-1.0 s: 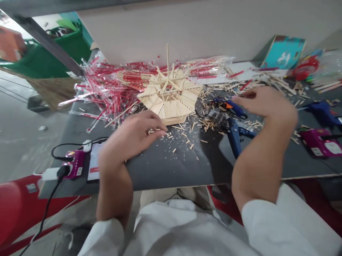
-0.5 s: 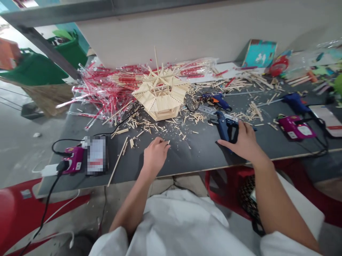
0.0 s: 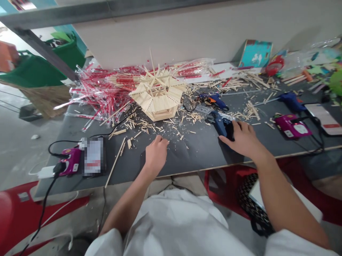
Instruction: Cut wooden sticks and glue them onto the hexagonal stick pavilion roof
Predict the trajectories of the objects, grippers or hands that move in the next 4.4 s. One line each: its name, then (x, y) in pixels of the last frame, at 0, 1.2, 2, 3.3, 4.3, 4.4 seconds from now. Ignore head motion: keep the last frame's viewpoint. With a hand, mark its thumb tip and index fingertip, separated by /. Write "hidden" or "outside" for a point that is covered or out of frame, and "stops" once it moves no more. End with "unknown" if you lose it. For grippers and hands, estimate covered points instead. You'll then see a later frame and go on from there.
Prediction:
blue cutting pliers: (222, 125) (176, 133) (174, 134) (171, 131) stops
short wooden stick piece: (168, 142) (165, 124) (163, 123) (163, 123) hidden hidden
left hand: (167, 142)/(167, 145) (168, 126)/(160, 127) (167, 125)/(159, 127) (165, 125)/(164, 133) (167, 125)/(166, 132) (167, 125)/(167, 133)
right hand: (221, 136)/(234, 120) (177, 143)/(177, 143) (175, 144)/(176, 141) (177, 137)/(179, 146) stops

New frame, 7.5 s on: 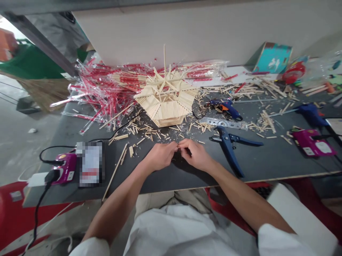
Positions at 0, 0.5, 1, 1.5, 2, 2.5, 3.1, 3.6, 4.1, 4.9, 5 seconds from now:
blue hot glue gun with orange trigger: (227, 108) (227, 108) (227, 108) (227, 108) (224, 106) (238, 92) (230, 45) (212, 61) (206, 66) stops
short wooden stick piece: (178, 146) (179, 147) (178, 146) (168, 136) (138, 89) hidden hidden hidden hidden hidden hidden
left hand: (173, 150)/(174, 153) (176, 149)/(174, 153) (173, 150)/(173, 154) (163, 142)/(163, 147) (134, 93)/(133, 106) (136, 93)/(135, 103) (144, 93)/(143, 102) (147, 94)/(145, 103) stops
right hand: (182, 149)/(179, 148) (182, 149)/(180, 148) (182, 147)/(182, 149) (196, 131)/(196, 132) (221, 111)/(229, 106) (230, 102)/(236, 102) (219, 65)/(228, 53) (209, 77)/(218, 72) (205, 80)/(209, 74) stops

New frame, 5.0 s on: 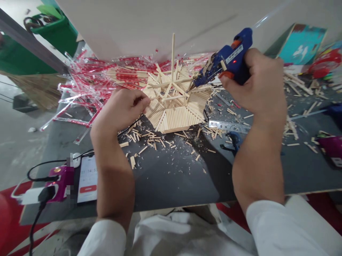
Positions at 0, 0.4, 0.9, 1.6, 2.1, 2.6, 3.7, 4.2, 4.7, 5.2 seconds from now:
blue hot glue gun with orange trigger: (228, 60) (230, 62) (250, 80) (259, 116) stops
short wooden stick piece: hidden hidden (157, 123) (172, 131) (178, 115) (181, 110) (185, 94) (185, 93) (188, 94) (188, 96)
left hand: (148, 101)/(148, 109) (149, 101)/(148, 109) (156, 123)/(156, 124) (168, 126)/(167, 139) (171, 112)/(165, 118) (179, 112)/(178, 111) (180, 94)/(183, 101) (178, 98)/(185, 100) (172, 88)/(178, 92) (136, 96)/(137, 98)
right hand: (224, 81)/(232, 74) (225, 81)/(231, 70) (237, 97)/(256, 95) (177, 133)/(171, 139) (176, 123)/(177, 114) (181, 115)/(183, 109) (186, 88)/(192, 97) (187, 86)/(193, 96) (195, 79)/(200, 90) (189, 89)/(193, 95)

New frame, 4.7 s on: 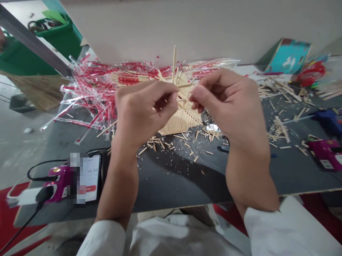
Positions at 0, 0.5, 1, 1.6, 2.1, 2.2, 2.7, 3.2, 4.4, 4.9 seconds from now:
short wooden stick piece: (188, 98) (187, 100) (183, 102) (181, 103) (182, 104) (181, 104) (184, 103) (185, 103) hidden hidden
left hand: (173, 93)/(179, 96) (139, 99)/(140, 100) (145, 108)/(144, 105) (146, 110)/(145, 106) (147, 107)/(144, 104) (147, 107)/(144, 104) (166, 119)/(166, 119) (177, 121)/(177, 115) (186, 127)/(186, 99) (186, 129)/(188, 99)
right hand: (194, 85)/(198, 95) (188, 94)/(192, 99) (185, 95)/(191, 101) (184, 96)/(192, 103) (182, 96)/(188, 103) (181, 94)/(188, 102) (189, 98)/(185, 95) (192, 95)/(183, 100) stops

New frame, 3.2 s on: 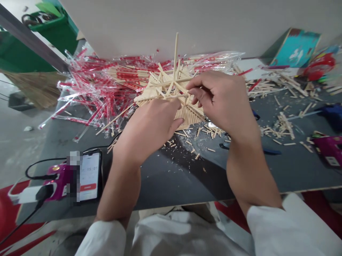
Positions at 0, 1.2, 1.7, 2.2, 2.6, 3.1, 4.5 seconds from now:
left hand: (178, 118)/(178, 110) (188, 123)/(187, 93) (188, 126)/(189, 93) (189, 133)/(190, 109) (186, 131)/(178, 124) (181, 127)/(170, 127) (174, 148)/(177, 152)
right hand: (194, 89)/(185, 94) (194, 89)/(184, 95) (195, 91)/(186, 96) (195, 90)/(185, 96) (193, 93)/(187, 93) (216, 101)/(220, 90) (193, 146)/(195, 152)

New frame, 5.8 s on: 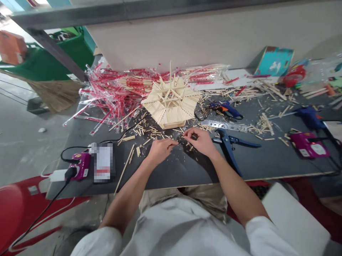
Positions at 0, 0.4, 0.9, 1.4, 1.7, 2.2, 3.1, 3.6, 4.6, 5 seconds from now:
left hand: (172, 145)/(178, 145) (168, 141)/(176, 137) (171, 143)/(177, 142) (172, 144)/(176, 144) (172, 144)/(176, 144) (172, 144)/(176, 144) (173, 138)/(177, 134) (178, 111)/(178, 97) (179, 113)/(181, 96) (180, 115)/(179, 97)
right hand: (186, 137)/(189, 139) (191, 133)/(191, 134) (179, 101)/(183, 96) (178, 99)/(181, 96) (182, 97)/(181, 97) stops

